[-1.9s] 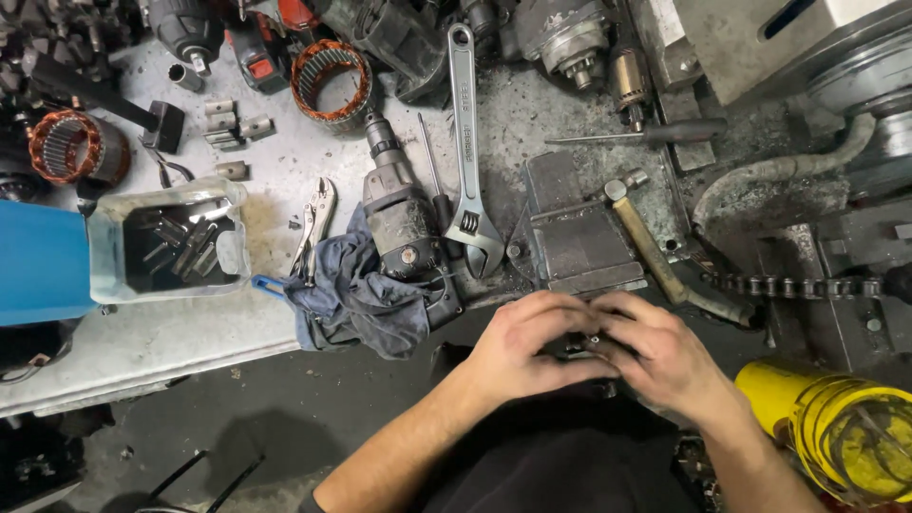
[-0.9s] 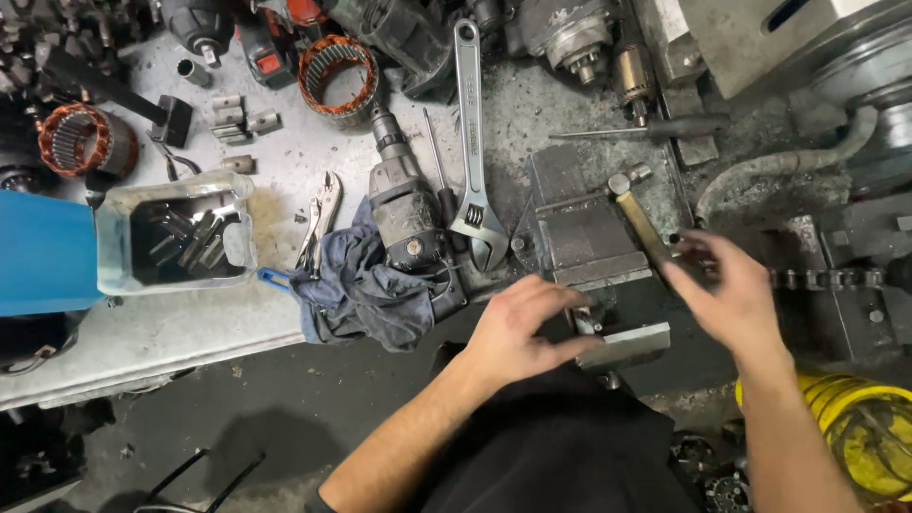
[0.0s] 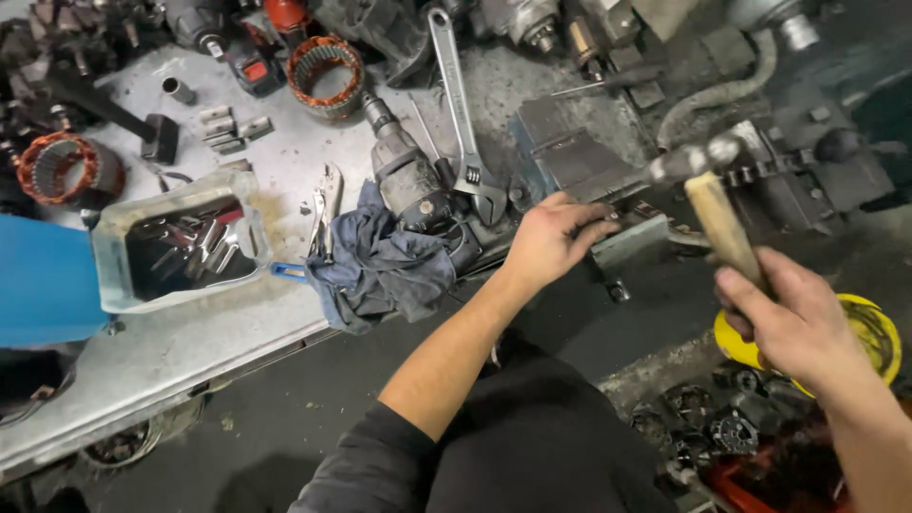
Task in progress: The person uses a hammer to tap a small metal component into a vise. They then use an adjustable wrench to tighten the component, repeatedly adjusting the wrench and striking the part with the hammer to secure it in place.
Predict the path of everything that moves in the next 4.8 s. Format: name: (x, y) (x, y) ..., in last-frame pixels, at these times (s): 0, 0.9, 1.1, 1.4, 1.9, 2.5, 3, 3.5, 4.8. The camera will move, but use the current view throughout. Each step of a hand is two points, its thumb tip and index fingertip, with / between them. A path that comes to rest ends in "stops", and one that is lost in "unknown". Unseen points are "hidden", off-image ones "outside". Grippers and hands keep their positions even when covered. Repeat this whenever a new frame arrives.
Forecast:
ball-peen hammer with wooden handle: (724, 231) (701, 266) (765, 275) (705, 283) (725, 270) (728, 258) (753, 274) (712, 272) (782, 280)
left hand: (611, 232)/(606, 215) (616, 230)/(610, 215) (616, 229)/(609, 214) (611, 230)/(611, 209) (616, 228)/(612, 213) (613, 227)/(609, 212) (618, 229)/(615, 214) (619, 227)/(615, 211) (538, 222)/(556, 181)
right hand: (722, 274)/(718, 283) (705, 305)/(720, 313) (713, 305)/(719, 320) (710, 324)/(729, 342) (700, 308)/(714, 330) (710, 297)/(731, 314) (708, 300)/(722, 322) (700, 306)/(719, 333) (713, 302)/(708, 325)

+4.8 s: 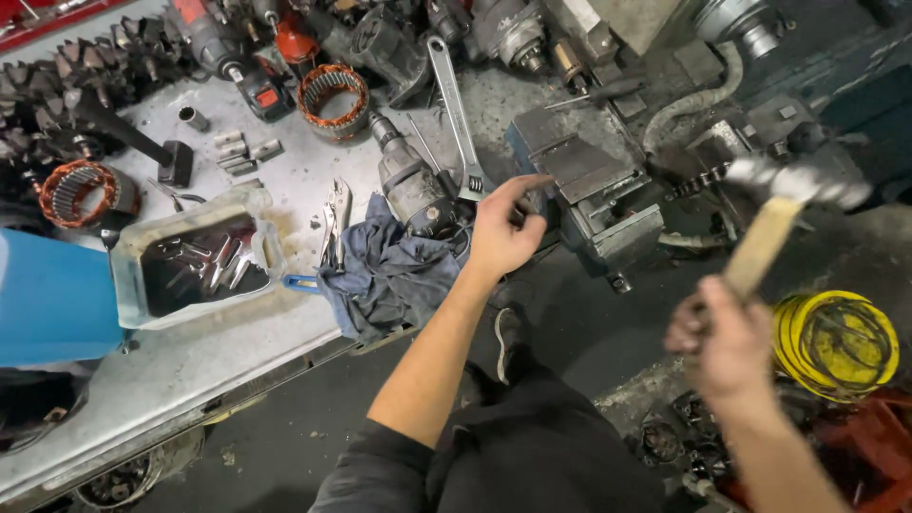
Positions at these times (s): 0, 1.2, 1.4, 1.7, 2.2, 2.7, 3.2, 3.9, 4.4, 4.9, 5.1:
ball-peen hammer with wooden handle: (761, 245) (671, 249) (736, 228) (736, 237) (620, 281) (669, 243) (723, 208) (716, 219) (817, 195) (816, 242) (763, 291)
small metal pin: (610, 211) (597, 210) (602, 203) (607, 191) (608, 192) (609, 193) (611, 194) (605, 205) stops
left hand: (537, 219)/(551, 180) (602, 216)/(592, 202) (601, 215)/(589, 200) (588, 219)/(588, 178) (562, 194)/(583, 159) (609, 205)/(604, 189) (607, 209)/(604, 197) (604, 212)/(600, 201) (606, 211)/(603, 201) (562, 239)/(553, 212) (510, 294)/(507, 284)
right hand: (703, 282)/(701, 305) (661, 293)/(684, 307) (676, 274)/(690, 299) (681, 281)/(687, 297) (577, 293)/(577, 315) (634, 275)/(637, 291) (693, 269)/(721, 289) (694, 270)/(718, 290) (717, 255)/(733, 284) (760, 302)/(766, 314) (751, 336)/(739, 331)

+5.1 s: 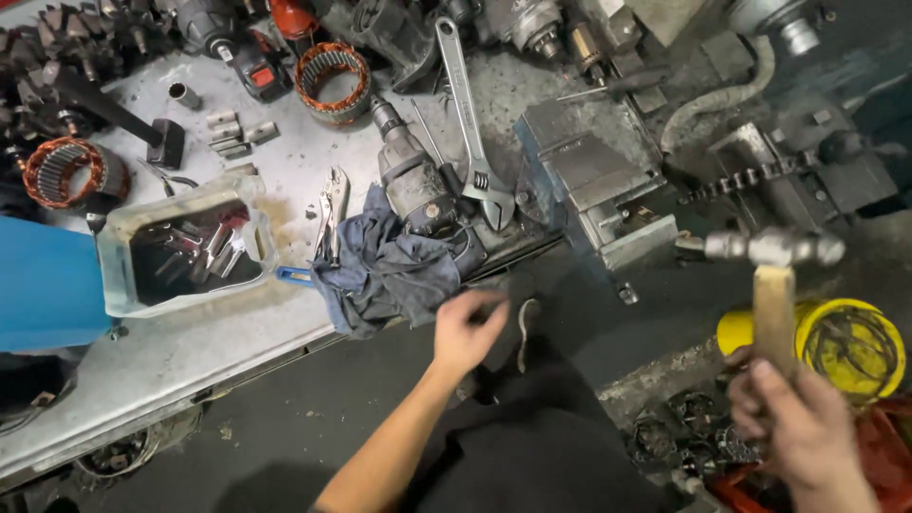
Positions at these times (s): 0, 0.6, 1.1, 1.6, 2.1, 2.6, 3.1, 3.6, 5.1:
ball-peen hammer with wooden handle: (774, 321) (769, 225) (713, 208) (763, 268) (711, 305) (738, 241) (774, 299) (756, 287) (634, 321)
small metal pin: (614, 218) (614, 218) (614, 218) (614, 218) (614, 218) (612, 237) (590, 263) stops
left hand: (506, 307)/(503, 295) (518, 353)/(513, 348) (522, 346)/(515, 342) (546, 277)/(541, 271) (564, 251)/(560, 246) (617, 252)/(608, 236) (488, 351)/(484, 337) (436, 391)/(434, 383) (545, 267)/(539, 230)
right hand: (757, 368)/(744, 360) (728, 262)/(732, 245) (720, 246)/(704, 241) (731, 273)/(727, 254) (748, 302)/(718, 269) (737, 282)/(742, 275) (735, 339)/(746, 336) (722, 339)/(744, 360) (593, 338)/(591, 362)

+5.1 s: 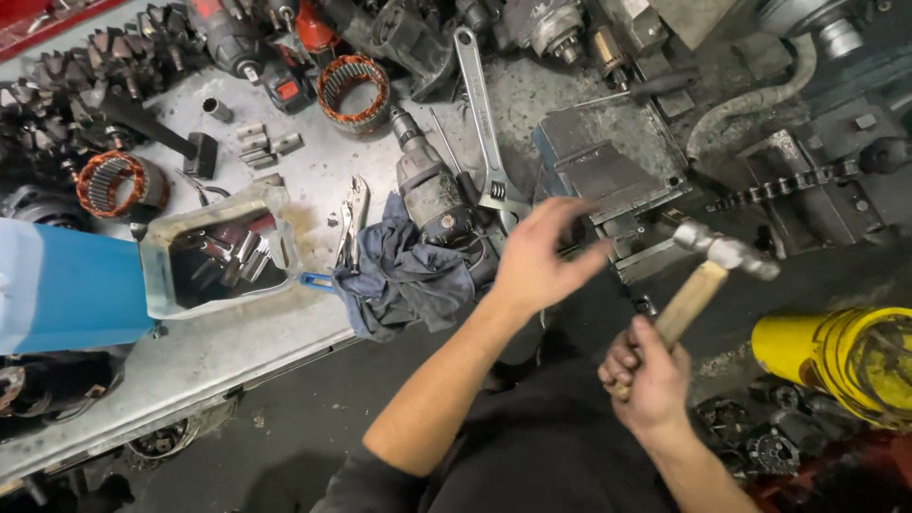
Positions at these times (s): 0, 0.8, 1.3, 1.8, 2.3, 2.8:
ball-peen hammer with wooden handle: (687, 304) (827, 296) (729, 293) (856, 279) (725, 290) (808, 256)
left hand: (595, 245)/(590, 207) (635, 246)/(630, 235) (639, 244)/(634, 233) (633, 246)/(627, 237) (634, 244)/(629, 233) (635, 240)/(629, 230)
right hand: (641, 320)/(639, 345) (740, 322)/(748, 333) (714, 338)/(741, 350) (761, 320)/(776, 338) (717, 333)/(755, 357) (753, 310)/(774, 329)

